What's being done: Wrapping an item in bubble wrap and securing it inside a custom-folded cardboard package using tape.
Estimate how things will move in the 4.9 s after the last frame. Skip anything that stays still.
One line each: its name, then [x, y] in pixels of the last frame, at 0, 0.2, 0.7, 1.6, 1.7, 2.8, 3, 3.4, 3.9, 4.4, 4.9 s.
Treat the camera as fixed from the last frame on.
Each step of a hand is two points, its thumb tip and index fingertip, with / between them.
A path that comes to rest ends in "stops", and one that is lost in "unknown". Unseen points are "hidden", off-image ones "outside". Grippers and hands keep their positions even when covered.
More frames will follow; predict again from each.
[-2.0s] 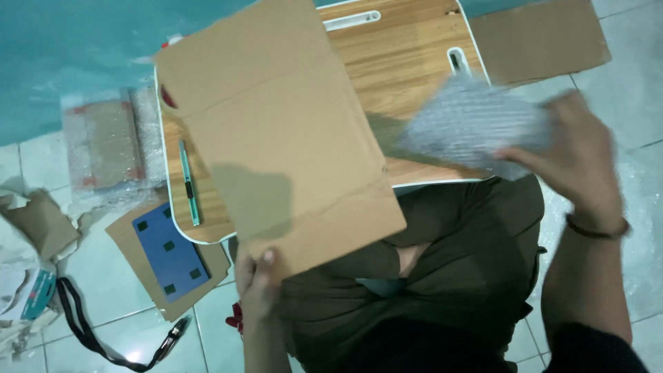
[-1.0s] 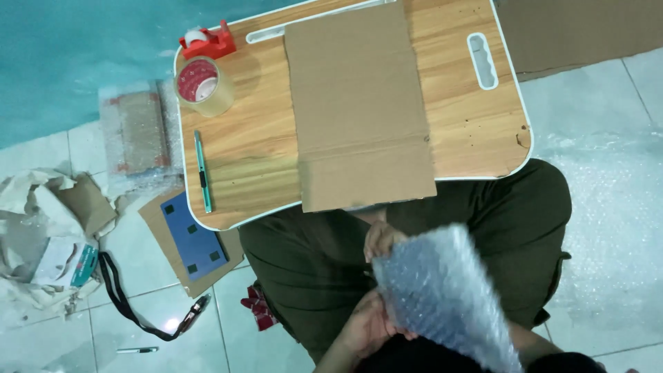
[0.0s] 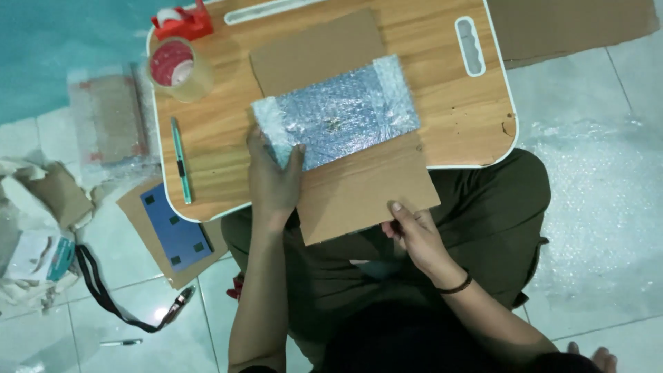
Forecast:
creased brown cardboard sheet: [347, 140] [357, 135] [358, 136] [343, 111] [345, 110] [364, 124] [415, 133] [401, 112] [392, 109] [375, 100] [368, 104]
bubble-wrapped blue item: [337, 114] [354, 123] [361, 122] [348, 107] [349, 106] [388, 123] [356, 130] [305, 162] [389, 111] [377, 110] [370, 118]
left hand: [303, 146]/[269, 123] [317, 159]/[280, 130] [324, 150]/[282, 117] [315, 139]/[291, 106] [315, 141]/[294, 108] [367, 172]/[335, 165] [328, 185]/[310, 178] [245, 220]/[232, 199] [335, 122]/[327, 103] [337, 134]/[328, 110] [350, 159]/[297, 112]
right hand: [395, 199]/[383, 224] [395, 198]/[385, 220] [406, 195]/[413, 229] [392, 137]/[404, 109] [391, 136]/[402, 106] [401, 197]/[440, 156] [478, 158]/[505, 130] [445, 28]/[455, 8] [437, 210]/[428, 180] [416, 119]/[417, 108] [394, 138]/[437, 95]

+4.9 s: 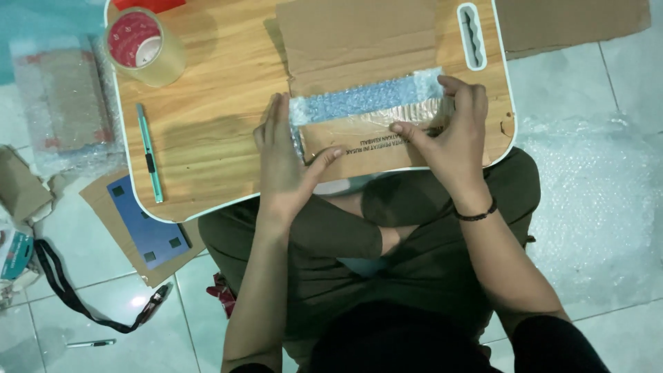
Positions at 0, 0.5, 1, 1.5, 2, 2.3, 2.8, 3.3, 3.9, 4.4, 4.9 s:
left hand: [344, 150]/[285, 97] [341, 151]/[283, 105] [341, 150]/[290, 109] [338, 150]/[288, 108] [335, 148]/[292, 111] [339, 151]/[288, 110] [329, 163]/[295, 138] [326, 163]/[291, 139] [323, 158]/[291, 136] [344, 162]/[338, 132] [383, 174]/[365, 131]
right hand: [393, 126]/[441, 79] [415, 130]/[448, 90] [412, 129]/[455, 86] [417, 120]/[452, 86] [422, 122]/[452, 92] [426, 124]/[452, 102] [435, 145]/[463, 124] [442, 149]/[458, 133] [436, 133]/[461, 128] [431, 136]/[437, 93] [440, 140]/[456, 72]

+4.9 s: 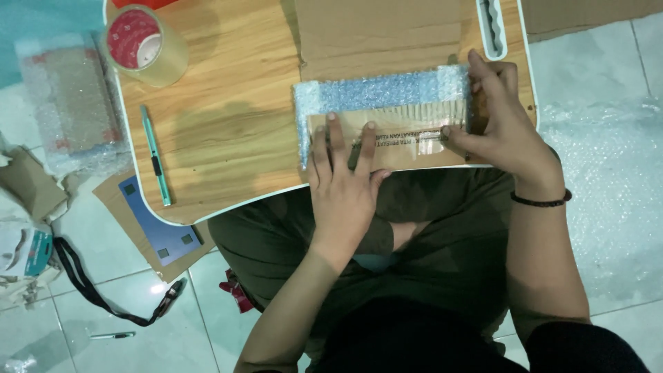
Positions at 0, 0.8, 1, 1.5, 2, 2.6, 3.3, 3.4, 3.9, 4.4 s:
creased brown cardboard sheet: [381, 81] [382, 79] [384, 81] [375, 86] [378, 88] [378, 86] [364, 95] [364, 96] [397, 104] [351, 123]
bubble-wrapped blue item: [380, 95] [380, 92] [380, 93] [369, 98] [373, 101] [383, 92] [384, 80] stops
left hand: [389, 168]/[369, 123] [409, 173]/[394, 121] [411, 172]/[398, 116] [406, 159]/[391, 119] [404, 156]/[398, 115] [406, 147]/[378, 113] [368, 240]/[364, 224] [340, 262]/[335, 248] [274, 255]/[220, 238] [261, 257]/[221, 237]
right hand: [449, 131]/[468, 57] [453, 111]/[455, 63] [465, 94]/[458, 59] [454, 97]/[435, 64] [435, 108]/[440, 66] [430, 99]/[431, 53] [408, 141]/[383, 120] [406, 142]/[385, 122] [419, 109]/[431, 122] [354, 159]/[361, 121]

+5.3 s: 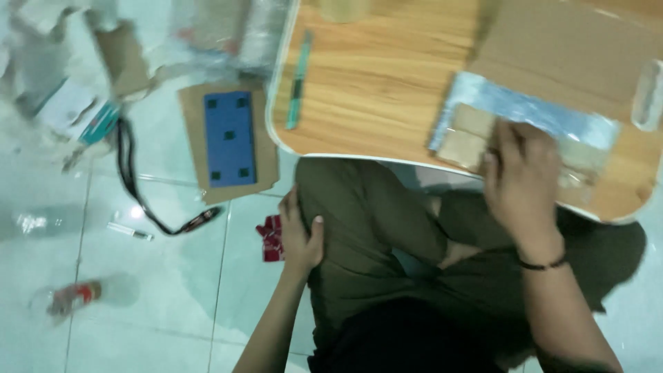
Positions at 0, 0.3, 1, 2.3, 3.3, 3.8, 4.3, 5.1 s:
left hand: [320, 219]/[295, 188] [316, 220]/[291, 184] [457, 176]/[479, 153] [487, 155]/[493, 119] [487, 158]/[496, 127] [490, 148]/[500, 121] [480, 126]/[480, 116] [520, 47]/[545, 14]
right hand: [490, 156]/[503, 122] [471, 161]/[494, 125] [474, 165]/[498, 133] [550, 177]/[552, 166] [499, 154]/[511, 124] [550, 158]/[554, 142] [537, 156]/[554, 140] [517, 169]/[562, 132]

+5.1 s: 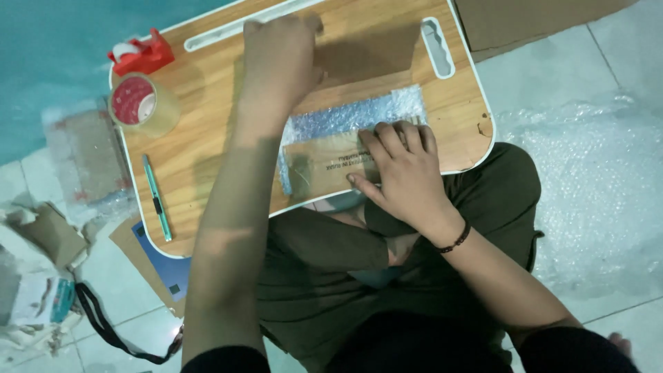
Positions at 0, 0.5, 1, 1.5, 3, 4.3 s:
creased brown cardboard sheet: [354, 112] [352, 135] [352, 136] [356, 139] stops
left hand: [315, 72]/[311, 42] [355, 154]/[340, 117] [357, 159]/[347, 118] [369, 179]/[344, 133] [375, 189]/[343, 148] [371, 188]/[344, 151]
right hand: [349, 175]/[363, 129] [350, 179]/[368, 149] [363, 192]/[369, 155] [374, 189]/[373, 154] [378, 186]/[381, 155] [373, 188]/[380, 147]

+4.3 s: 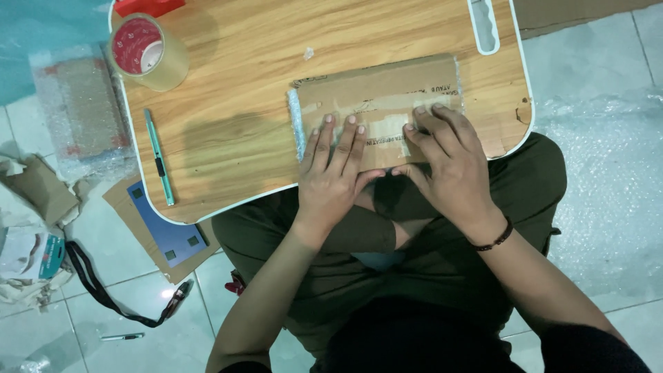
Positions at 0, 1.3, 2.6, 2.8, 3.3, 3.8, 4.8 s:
creased brown cardboard sheet: [379, 116] [378, 117] [385, 78] [388, 78] [384, 76] [323, 102] [273, 94]
left hand: [390, 169]/[365, 126] [388, 166]/[363, 128] [360, 36]/[364, 21] [360, 34]/[363, 20] [370, 62]/[374, 14] [273, 251]/[245, 230] [270, 245]/[232, 222]
right hand: [391, 170]/[405, 125] [387, 167]/[406, 123] [392, 154]/[404, 126] [396, 149]/[399, 116] [381, 137]/[385, 111] [366, 160]/[365, 126] [212, 134]/[211, 120]

